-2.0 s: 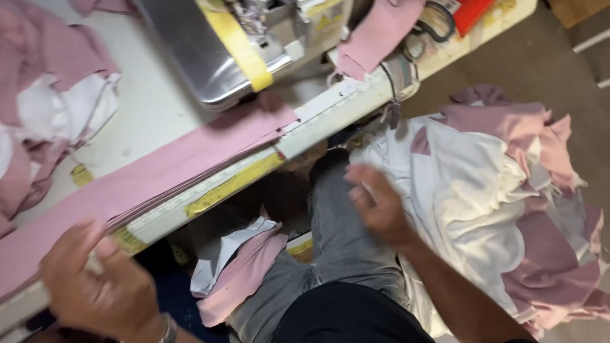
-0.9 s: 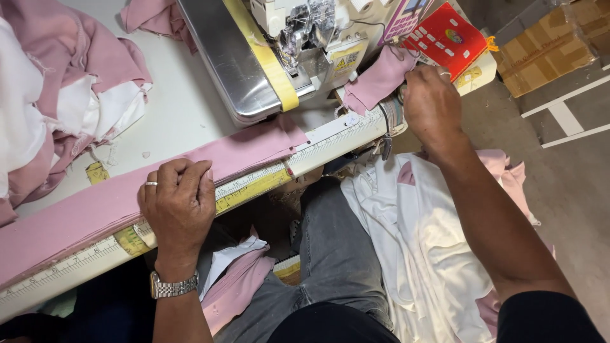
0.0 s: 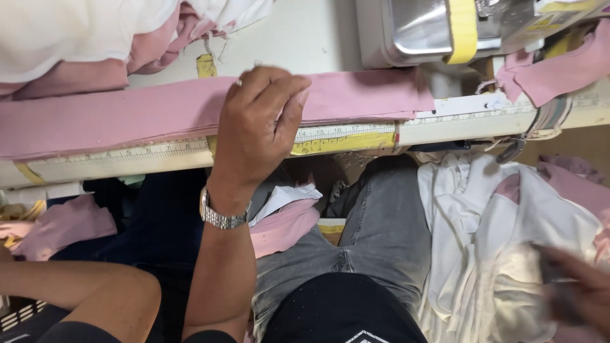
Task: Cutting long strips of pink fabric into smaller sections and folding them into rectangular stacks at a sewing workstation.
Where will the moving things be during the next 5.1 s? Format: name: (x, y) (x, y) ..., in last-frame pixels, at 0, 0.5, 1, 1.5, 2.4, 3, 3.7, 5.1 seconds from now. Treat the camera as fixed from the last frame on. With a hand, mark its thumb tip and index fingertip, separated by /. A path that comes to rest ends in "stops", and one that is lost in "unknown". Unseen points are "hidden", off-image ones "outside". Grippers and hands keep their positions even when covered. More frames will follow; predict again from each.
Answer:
black-handled scissors: (553, 278) (350, 164) (350, 219) (347, 194) (343, 158) (345, 146) (337, 129) (344, 192)
left hand: (303, 91)/(308, 83) (308, 98)/(312, 85) (313, 115)/(307, 117) (316, 112)/(306, 113) (311, 110)/(313, 117) (322, 116)/(318, 117) (319, 121)/(316, 120) (310, 118)/(310, 121)
right hand: (503, 295)/(494, 251) (345, 202)/(335, 179) (349, 259)/(337, 225) (348, 230)/(335, 201) (329, 186)/(327, 171) (336, 167)/(329, 169) (334, 139)/(326, 159) (348, 231)/(330, 204)

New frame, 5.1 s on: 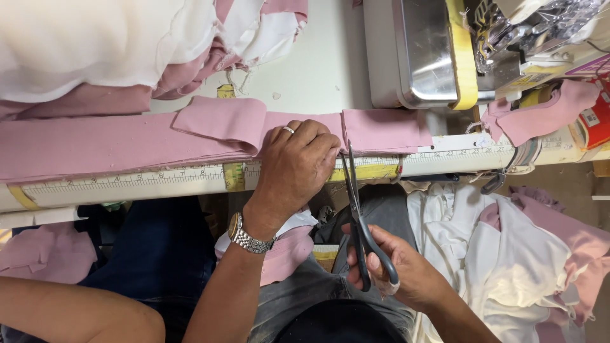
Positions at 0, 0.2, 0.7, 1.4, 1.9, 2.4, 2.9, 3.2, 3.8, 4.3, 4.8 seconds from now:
black-handled scissors: (357, 219) (354, 205) (351, 187) (352, 166) (356, 160) (372, 177) (375, 184) (366, 240) (355, 206) (357, 212) (353, 185)
left hand: (330, 149)/(331, 151) (335, 152)/(335, 148) (336, 154)/(338, 151) (335, 157)/(340, 154) (339, 156)/(339, 152) (335, 153)/(335, 150) (289, 169)/(292, 159) (325, 152)/(325, 157) (328, 149)/(329, 150) (329, 146)/(329, 150) (332, 155)/(337, 148)
right hand: (369, 259)/(343, 231) (360, 240)/(338, 216) (344, 215)/(336, 205) (353, 182)/(339, 195) (358, 177)/(347, 190) (376, 196)/(359, 191) (376, 224)/(356, 196) (374, 278)/(351, 247) (367, 246)/(342, 221) (362, 249)/(342, 219) (350, 213)/(339, 199)

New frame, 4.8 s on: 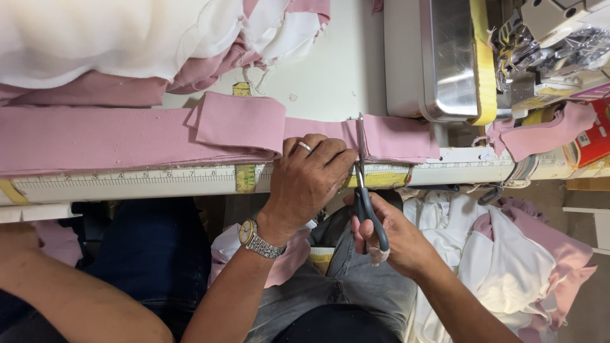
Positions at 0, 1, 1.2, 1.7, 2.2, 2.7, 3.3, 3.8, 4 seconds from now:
black-handled scissors: (362, 192) (365, 183) (365, 183) (363, 179) (390, 160) (394, 278) (408, 219) (433, 253) (490, 234)
stack of short pink fabric offcuts: (400, 139) (400, 139) (400, 139) (400, 139) (400, 139) (400, 139) (400, 139) (501, 200) (555, 231)
left hand: (344, 161)/(351, 155) (346, 164)/(349, 162) (346, 165)/(349, 164) (346, 167)/(348, 165) (347, 165)/(351, 164) (350, 251)/(351, 238) (374, 158)/(380, 145) (361, 153)/(359, 135) (357, 152)/(358, 139)
right hand: (361, 221)/(346, 205) (366, 204)/(349, 205) (369, 203)/(349, 205) (371, 196)/(352, 204) (390, 187)/(372, 181) (401, 316)/(374, 280) (430, 254)/(382, 229) (424, 251)/(430, 226) (488, 236)/(469, 220)

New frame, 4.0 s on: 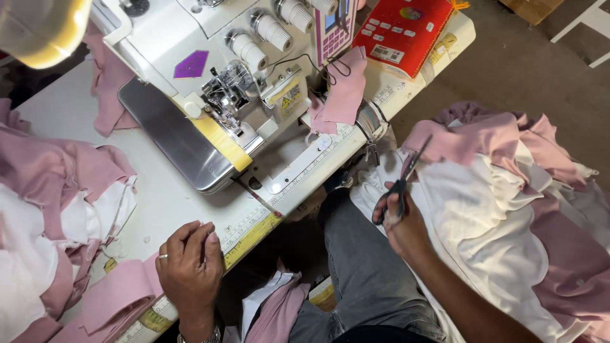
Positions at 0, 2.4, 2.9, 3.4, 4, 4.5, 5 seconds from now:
stack of long pink fabric strips: (100, 314) (131, 286) (129, 287) (154, 275) (16, 241) outside hidden
white paper strip: (274, 282) (274, 282) (274, 282) (274, 282) (274, 282) (274, 282) (266, 272)
left hand: (213, 238)/(209, 227) outside outside outside outside outside (181, 329)/(168, 321)
right hand: (391, 194)/(384, 184) (412, 155)/(385, 140) (126, 309)/(84, 275) (187, 268)/(153, 235) (181, 238)/(144, 220) (118, 263)/(67, 253) (193, 264)/(186, 247)

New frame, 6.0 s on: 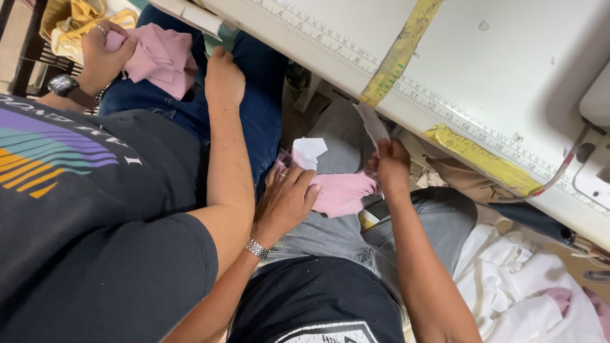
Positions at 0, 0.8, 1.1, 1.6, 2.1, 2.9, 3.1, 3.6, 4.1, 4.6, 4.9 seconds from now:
white paper strip: (374, 126) (410, 154) (437, 171) (409, 186) (412, 202) (429, 200) (364, 183) (341, 210) (339, 213) (345, 215) (398, 214)
folded white paper piece: (308, 152) (308, 152) (308, 152) (308, 152) (308, 152) (308, 152) (321, 156) (302, 143) (301, 88) (277, 72) (386, 180)
frayed pink fabric strips: (335, 192) (324, 178) (329, 181) (373, 196) (373, 196) (373, 196) (373, 196) (341, 206) (353, 208) (340, 205) (364, 212)
left hand: (319, 187)/(315, 173) (370, 195)/(369, 184) (365, 198)/(364, 194) (390, 192)/(388, 157) (405, 208)/(416, 201) (349, 166)/(356, 158) (310, 158)/(318, 141) (303, 146)/(303, 144) (304, 90)/(307, 92) (275, 61)/(274, 62) (375, 182)/(376, 179)
right hand: (382, 141)/(374, 148) (402, 154)/(400, 155) (437, 165)/(429, 165) (398, 201)/(395, 203) (418, 205)/(417, 205) (439, 201)/(437, 190) (365, 188)/(358, 179) (342, 209)/(335, 207) (338, 215)/(333, 211) (348, 216)/(339, 213) (402, 210)/(394, 208)

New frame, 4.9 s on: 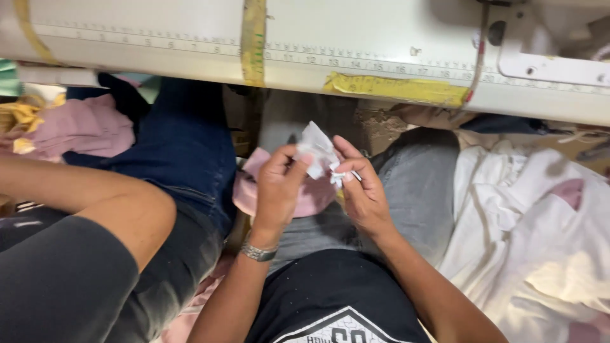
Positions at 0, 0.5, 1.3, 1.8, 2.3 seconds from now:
white paper strip: (341, 177) (390, 205) (400, 198) (406, 207) (400, 207)
folded white paper piece: (316, 150) (392, 195) (399, 189) (401, 203) (394, 201)
left hand: (307, 156)/(306, 152) (397, 205)/(395, 192) (403, 193)/(389, 197) (410, 213)/(395, 212) (396, 201)/(395, 216)
right hand: (346, 171)/(338, 173) (385, 194)/(383, 182) (401, 214)/(399, 188) (414, 210)/(406, 201) (406, 214)/(400, 198)

